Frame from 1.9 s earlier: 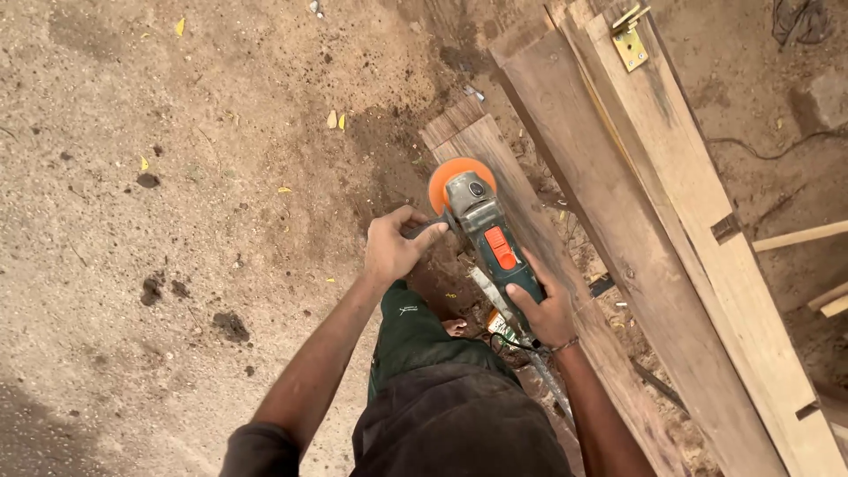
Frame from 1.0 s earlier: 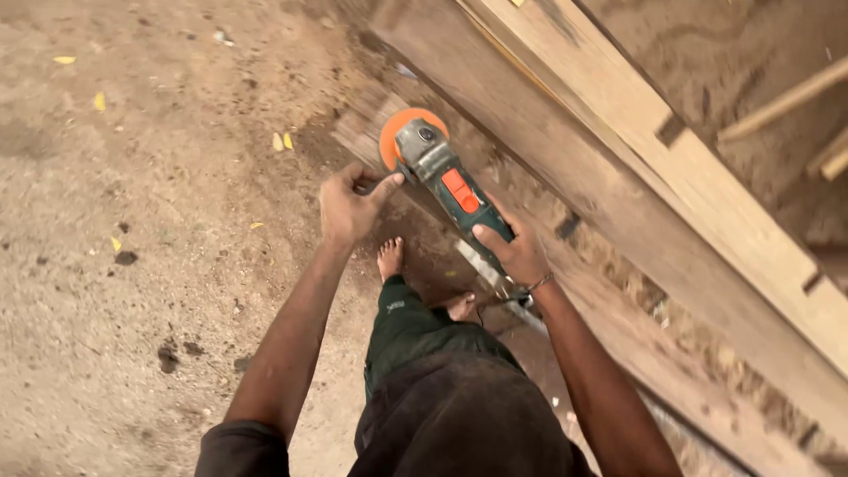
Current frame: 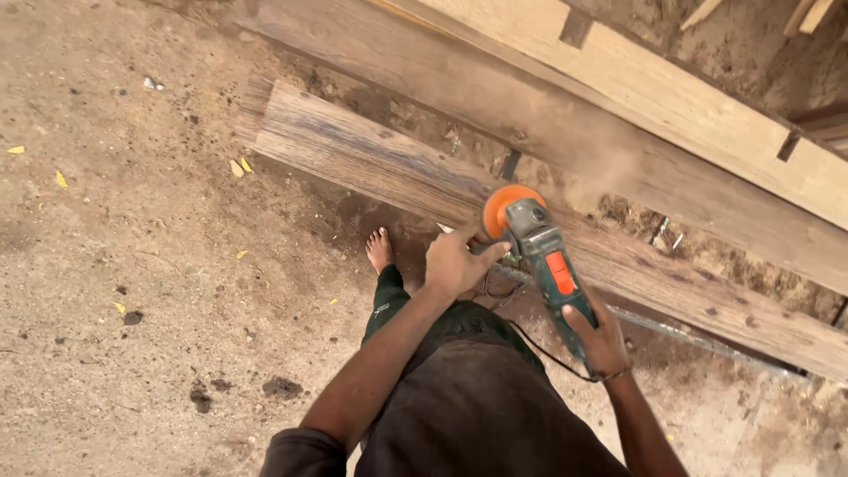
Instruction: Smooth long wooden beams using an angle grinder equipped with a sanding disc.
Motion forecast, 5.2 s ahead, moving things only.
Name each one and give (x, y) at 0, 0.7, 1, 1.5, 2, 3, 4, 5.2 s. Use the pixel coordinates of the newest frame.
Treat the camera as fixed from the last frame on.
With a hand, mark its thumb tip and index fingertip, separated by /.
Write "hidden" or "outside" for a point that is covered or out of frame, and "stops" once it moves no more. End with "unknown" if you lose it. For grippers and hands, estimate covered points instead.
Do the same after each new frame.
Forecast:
angle grinder with orange sanding disc: (547, 256) (519, 233) (591, 261) (664, 277) (714, 310) (528, 228) (611, 330) (614, 319)
long knotty wooden plank with tenon end: (629, 272) (629, 272) (629, 272) (629, 272) (629, 272) (629, 272) (629, 272) (553, 244)
left hand: (503, 247)/(481, 241) (477, 233)/(461, 229) (556, 255)/(536, 253) (633, 267)/(607, 265) (694, 287)/(664, 271) (487, 234)/(472, 230) (386, 153)/(383, 140) (272, 174)/(291, 165)
right hand: (563, 307)/(571, 274) (543, 288)/(550, 256) (609, 312)/(615, 285) (680, 328)/(681, 299) (712, 353)/(700, 335) (557, 282)/(562, 248) (582, 373)/(593, 357) (581, 363)/(590, 353)

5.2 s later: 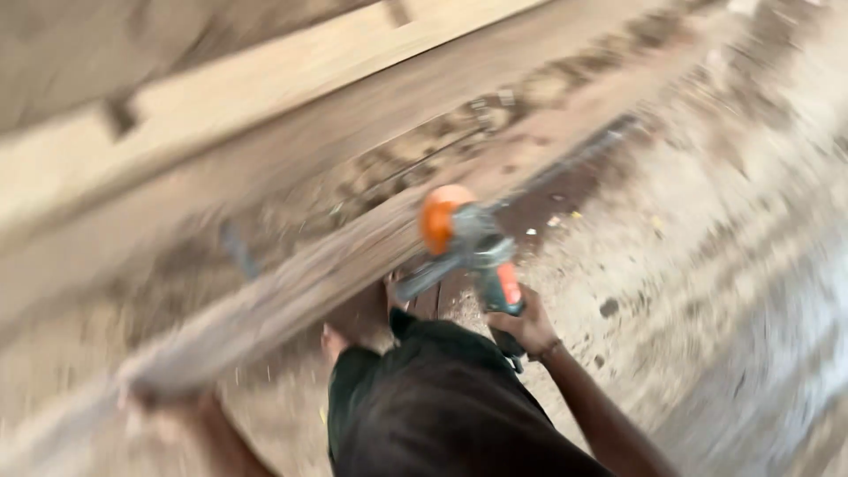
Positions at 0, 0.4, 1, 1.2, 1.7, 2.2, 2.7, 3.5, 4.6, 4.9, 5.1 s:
angle grinder with orange sanding disc: (488, 257) (500, 250) (465, 241) (447, 245) (309, 297) (51, 397) outside (30, 408) (123, 369) outside outside
long knotty wooden plank with tenon end: (413, 225) (421, 219) (437, 174) (425, 175) (406, 174) stops
left hand: (137, 419)/(152, 389) (77, 457)/(104, 412) (115, 360)/(129, 344) (91, 365)/(114, 353) (243, 359)/(250, 353) (38, 447)/(64, 444) outside (29, 448)/(57, 436) (98, 412)/(117, 401) outside outside
right hand: (490, 319)/(496, 300) (497, 314)/(502, 294) (478, 302)/(480, 287) (462, 304)/(467, 288) (349, 335)/(354, 306) (110, 401)/(111, 365) (1, 453)/outside (65, 430)/(62, 379) (158, 391)/(161, 333) (15, 436)/(8, 387) outside

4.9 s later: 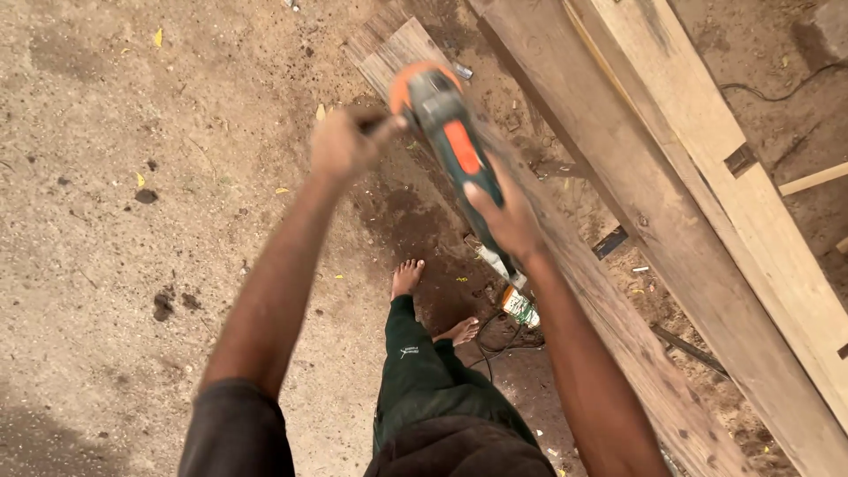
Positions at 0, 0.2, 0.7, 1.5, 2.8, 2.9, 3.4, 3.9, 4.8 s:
angle grinder with orange sanding disc: (450, 130) (434, 127) (518, 268) (519, 255) (591, 374) (598, 385) (622, 430) (537, 250) (621, 400)
left hand: (403, 130)/(392, 123) (386, 125)/(376, 118) (478, 259)/(465, 248) (484, 245)/(469, 231) (570, 360)/(554, 344) (578, 371)/(558, 354) (617, 410)/(598, 389) (505, 243)/(491, 229) (605, 380)/(588, 362)
right hand: (470, 192)/(483, 155) (460, 187)/(474, 147) (534, 324)/(545, 287) (530, 309)/(543, 275) (589, 429)/(600, 398) (597, 440)/(605, 409) (602, 475)/(604, 449) (555, 318)/(561, 283) (619, 453)/(626, 427)

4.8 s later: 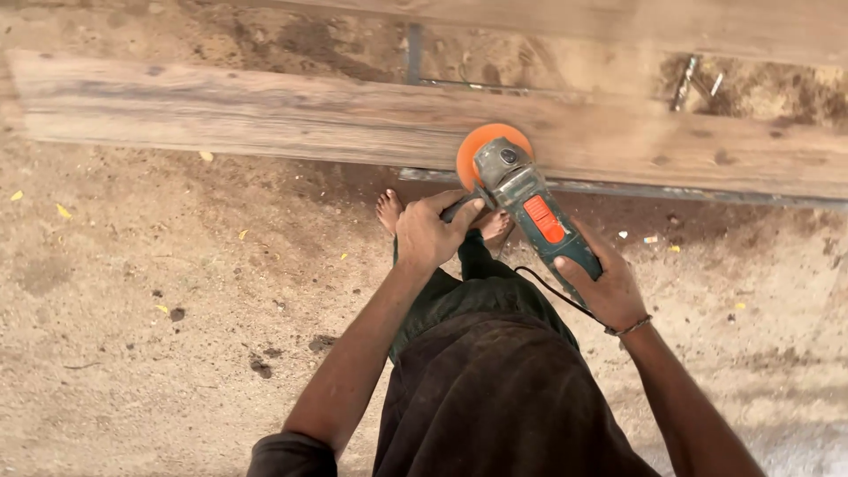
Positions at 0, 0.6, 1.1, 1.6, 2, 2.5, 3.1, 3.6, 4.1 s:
angle grinder with orange sanding disc: (529, 203) (595, 222) (325, 166) (522, 199) (597, 205) (668, 228) (347, 178) (552, 181) (665, 205)
left hand: (480, 202)/(466, 193) (555, 213)/(537, 205) (289, 187)/(284, 181) (475, 202)/(460, 193) (554, 204)/(536, 193) (644, 212)/(620, 205) (307, 189)/(309, 179) (507, 188)/(492, 179) (619, 202)/(599, 189)
right hand: (558, 262)/(570, 221) (602, 281)/(607, 253) (385, 221)/(392, 170) (552, 257)/(564, 216) (622, 264)/(631, 229) (662, 288)/(671, 274) (420, 238)/(424, 193) (585, 237)/(593, 197) (700, 267)/(699, 228)

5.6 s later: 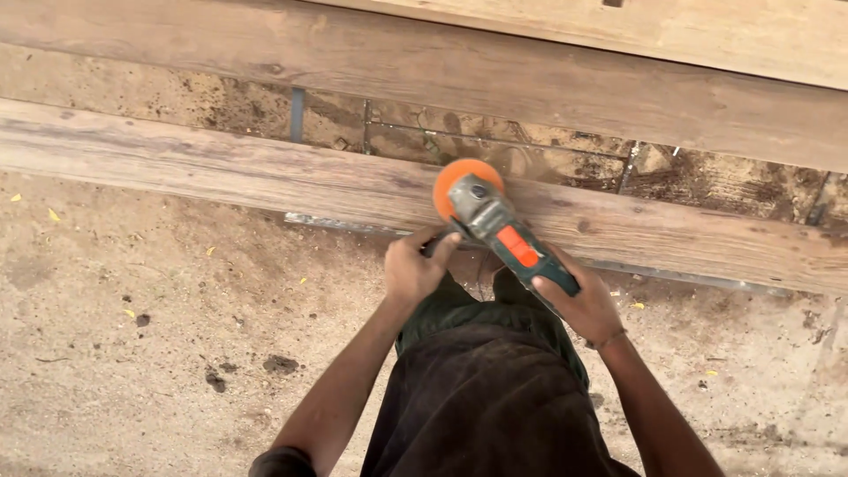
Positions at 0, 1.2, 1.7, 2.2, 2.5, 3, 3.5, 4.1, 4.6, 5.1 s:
angle grinder with orange sanding disc: (501, 231) (719, 235) (492, 142) (638, 174) (669, 185) (762, 207) (743, 249) (499, 217) (357, 208) (389, 205)
left hand: (455, 235)/(446, 226) (690, 224)/(659, 217) (457, 157)/(441, 153) (589, 177)/(568, 171) (623, 191)/(602, 183) (723, 205)/(697, 194) (730, 230)/(697, 217) (460, 215)/(447, 205) (313, 211)/(309, 208) (335, 215)/(337, 210)
right hand: (534, 281)/(543, 244) (723, 286)/(708, 278) (544, 195)/(546, 158) (674, 229)/(672, 195) (707, 242)/(711, 209) (787, 270)/(788, 239) (732, 305)/(716, 294) (519, 273)/(518, 260) (391, 262)/(403, 231) (420, 266)/(443, 237)

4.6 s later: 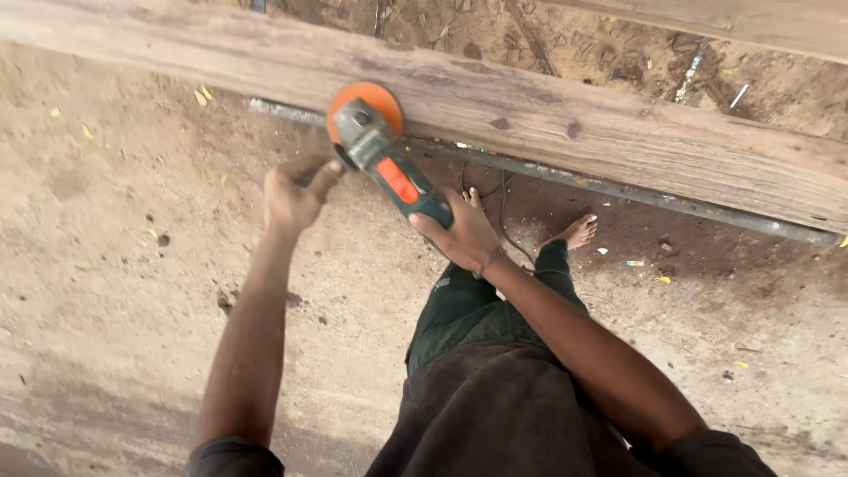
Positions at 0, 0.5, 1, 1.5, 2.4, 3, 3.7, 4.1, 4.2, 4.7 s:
angle grinder with orange sanding disc: (384, 162) (416, 160) (307, 130) (437, 164) (681, 243) (530, 215) (664, 251) (709, 281) (726, 289) (565, 247)
left hand: (340, 163)/(336, 160) (362, 167)/(364, 163) (271, 146)/(275, 146) (386, 170)/(385, 168) (642, 223)/(620, 212) (481, 215)/(471, 209) (624, 241)/(606, 228) (685, 265)/(664, 252) (702, 272)/(679, 258) (533, 247)/(521, 236)
right hand: (415, 218)/(428, 189) (443, 224)/(468, 197) (345, 184)/(372, 156) (465, 223)/(483, 208) (677, 307)/(669, 301) (563, 280)/(573, 242) (680, 314)/(690, 283) (709, 343)/(712, 326) (718, 348)/(716, 339) (592, 311)/(592, 279)

